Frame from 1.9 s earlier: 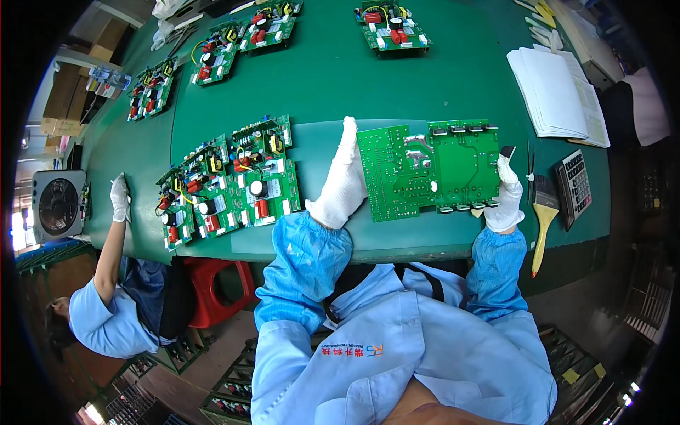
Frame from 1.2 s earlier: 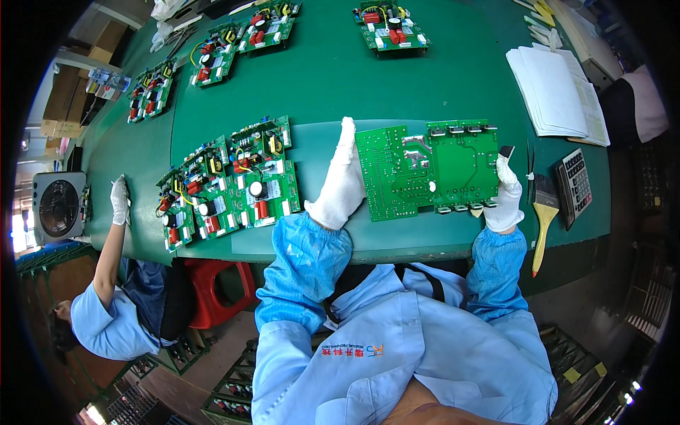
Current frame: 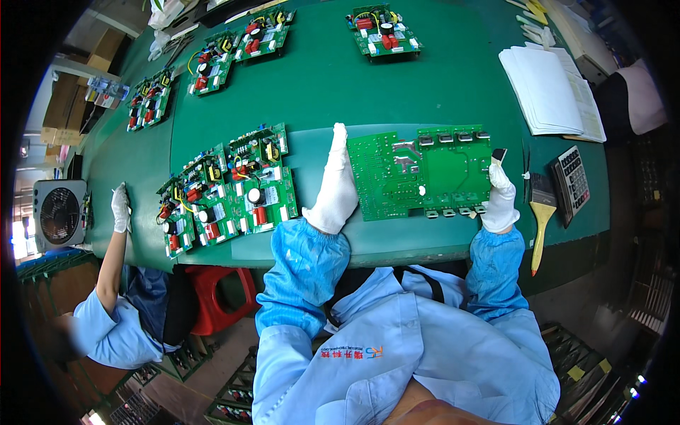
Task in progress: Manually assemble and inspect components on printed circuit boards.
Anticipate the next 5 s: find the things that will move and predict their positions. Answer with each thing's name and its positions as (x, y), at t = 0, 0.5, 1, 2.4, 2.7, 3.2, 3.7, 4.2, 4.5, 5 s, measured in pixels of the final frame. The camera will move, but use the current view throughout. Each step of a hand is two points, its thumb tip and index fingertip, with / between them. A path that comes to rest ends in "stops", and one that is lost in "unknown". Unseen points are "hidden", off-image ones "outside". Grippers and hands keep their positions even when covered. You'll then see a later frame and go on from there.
green printed circuit board: (419, 172) (408, 173) (423, 189) (420, 175) (419, 173) (420, 175) (419, 176) (419, 177) (419, 179) (405, 168)
small black-tipped scraper tool with pale handle: (497, 158) (485, 182) hidden (455, 210) (434, 203) (437, 200) (442, 201) (451, 203) (431, 233) (477, 226)
left hand: (331, 125)/(378, 131) (327, 135)/(364, 151) (368, 164)/(383, 168) (360, 150)/(378, 158) (357, 143)/(376, 158) (357, 152)/(377, 161) (356, 151)/(376, 159) (349, 151)/(377, 163) (339, 151)/(374, 158) (320, 148)/(361, 154)
right hand: (495, 167)/(479, 151) (469, 179)/(462, 169) (447, 241)/(442, 217) (442, 218)/(456, 193) (435, 205)/(438, 190) (434, 208)/(438, 196) (438, 205)/(440, 195) (447, 201)/(456, 190) (412, 232)/(433, 198) (466, 213)/(458, 197)

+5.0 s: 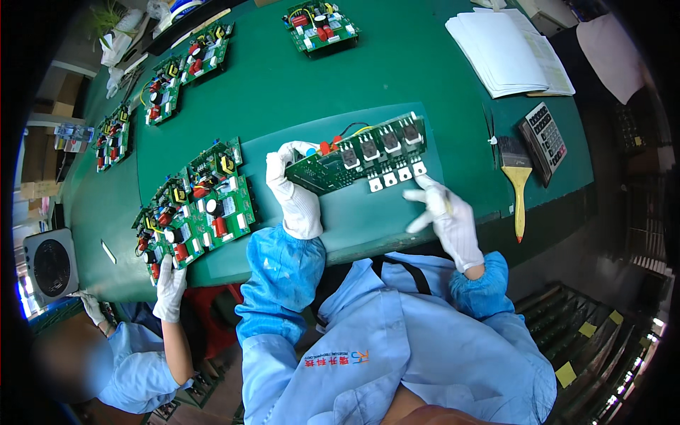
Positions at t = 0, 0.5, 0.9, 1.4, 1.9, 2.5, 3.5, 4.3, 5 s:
green printed circuit board: (357, 156) (377, 122) (386, 143) (394, 144) (395, 144) (393, 140) hidden (390, 139) (391, 139)
small black-tipped scraper tool with pale handle: (446, 202) (425, 127) (447, 185) (387, 214) (359, 223) (421, 173) (407, 162) (403, 170) (407, 175)
left hand: (267, 154)/(310, 151) (296, 143)/(302, 110) (334, 144)/(352, 129) (331, 145)/(350, 132) (330, 146)/(348, 134) (328, 141)/(349, 132) unknown
right hand: (431, 191)/(422, 176) (418, 114)/(401, 81) (427, 170)/(417, 135) (381, 202)/(376, 173) (353, 209)/(347, 183) (419, 179)/(420, 156) (418, 170)/(412, 164) (411, 182)/(399, 162) (403, 182)/(392, 171)

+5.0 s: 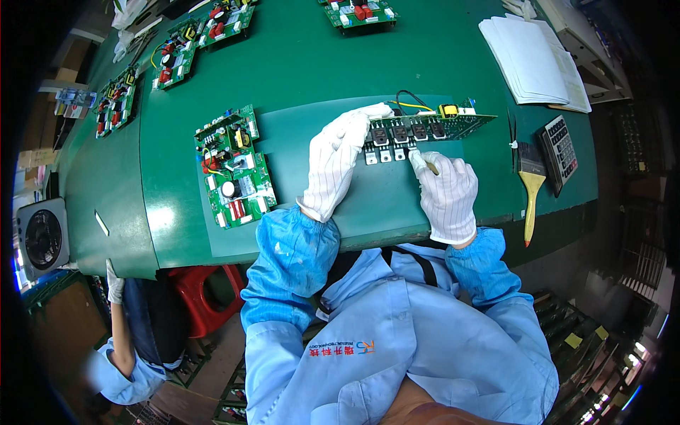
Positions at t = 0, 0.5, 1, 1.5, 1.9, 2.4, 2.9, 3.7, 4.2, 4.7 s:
small black-tipped scraper tool with pale handle: (431, 167) (432, 168) (433, 172) (432, 171) (433, 171) (402, 202) (405, 178) (415, 166) (421, 189) (424, 203)
right hand: (426, 174)/(417, 161) (427, 174)/(419, 163) (426, 174)/(417, 162) (425, 177)/(414, 161) (431, 170)/(424, 153) (399, 205)/(393, 165) (391, 190)/(400, 160) (412, 165)/(418, 160) (419, 182)/(419, 171) (370, 208)/(370, 200)

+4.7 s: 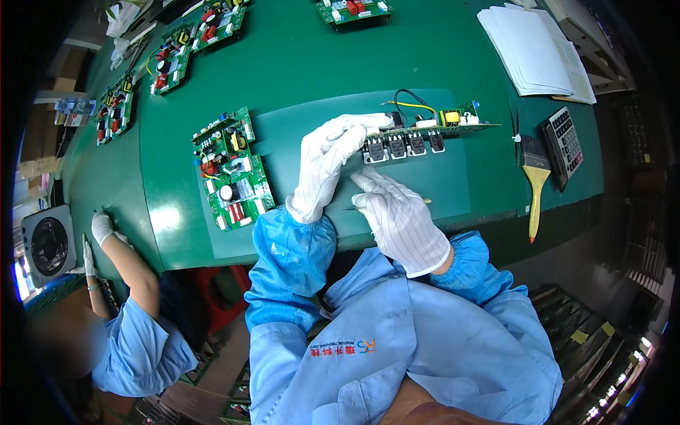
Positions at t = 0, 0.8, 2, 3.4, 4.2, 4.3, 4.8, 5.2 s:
green printed circuit board: (427, 134) (426, 130) (402, 128) (414, 150) (415, 151) (415, 150) (411, 137) (406, 130)
small black-tipped scraper tool with pale handle: (423, 201) (493, 154) (467, 171) (461, 176) (461, 176) (461, 176) (466, 178) (467, 176)
left hand: (361, 130)/(380, 123) (361, 123)/(378, 116) (326, 106)/(348, 104) (330, 137)/(363, 122) (321, 139)/(359, 132) (320, 138)/(358, 126) (321, 125)/(350, 109) (317, 109)/(353, 100)
right hand: (367, 207)/(367, 199) (492, 159)/(493, 144) (472, 112)/(464, 124) (485, 139)/(473, 112) (485, 144)/(474, 118) (480, 144)/(472, 117) (488, 123)/(470, 113) (481, 122)/(466, 108)

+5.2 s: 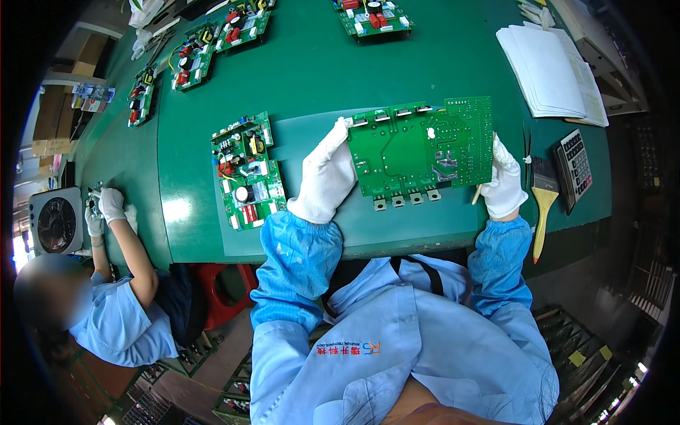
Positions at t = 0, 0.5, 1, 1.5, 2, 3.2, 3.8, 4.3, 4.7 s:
green printed circuit board: (421, 147) (419, 144) (410, 152) (411, 138) (410, 137) (408, 136) (406, 138) (409, 137) (414, 145)
small black-tipped scraper tool with pale handle: (477, 194) (478, 193) (464, 153) (454, 155) (453, 159) (374, 175) (377, 179) (379, 179) (373, 195)
left hand: (337, 121)/(372, 114) (337, 115)/(370, 111) (349, 112)/(374, 123) (362, 129)/(371, 113) (360, 129)/(369, 110) (361, 136)/(364, 109) (363, 141)/(362, 108) (362, 137)/(363, 109) (359, 127)/(366, 113)
right hand: (493, 142)/(481, 127) (494, 140)/(479, 124) (473, 150)/(467, 141) (395, 181)/(382, 170) (389, 179)/(386, 172) (384, 176)/(379, 168) (388, 177)/(385, 171) (392, 178)/(387, 171) (385, 190)/(366, 177)

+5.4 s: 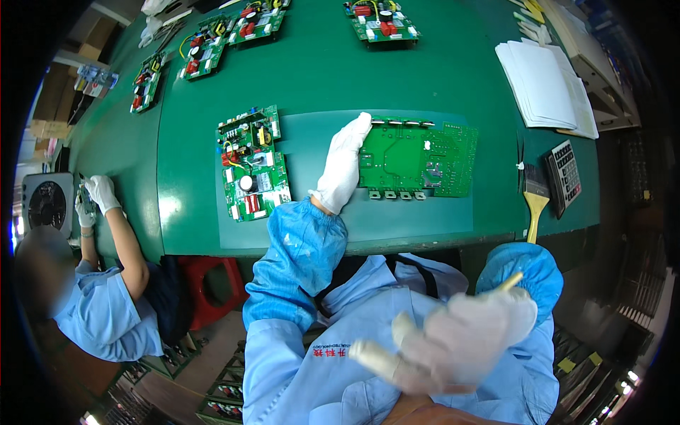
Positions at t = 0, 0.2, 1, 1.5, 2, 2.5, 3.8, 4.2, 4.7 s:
small black-tipped scraper tool with pale handle: (508, 284) (499, 299) (482, 178) (485, 177) stops
left hand: (364, 121)/(381, 125) (365, 115)/(384, 126) (347, 111)/(372, 124) (338, 111)/(362, 117) (337, 113)/(356, 118) (336, 114)/(355, 118) unknown
right hand: (387, 353)/(394, 336) (388, 355)/(384, 336) (478, 145)/(464, 150) (479, 159)/(466, 153) (475, 157)/(463, 152) (482, 163)/(463, 154) (483, 163)/(464, 157) (483, 164)/(462, 154) (482, 161)/(462, 152)

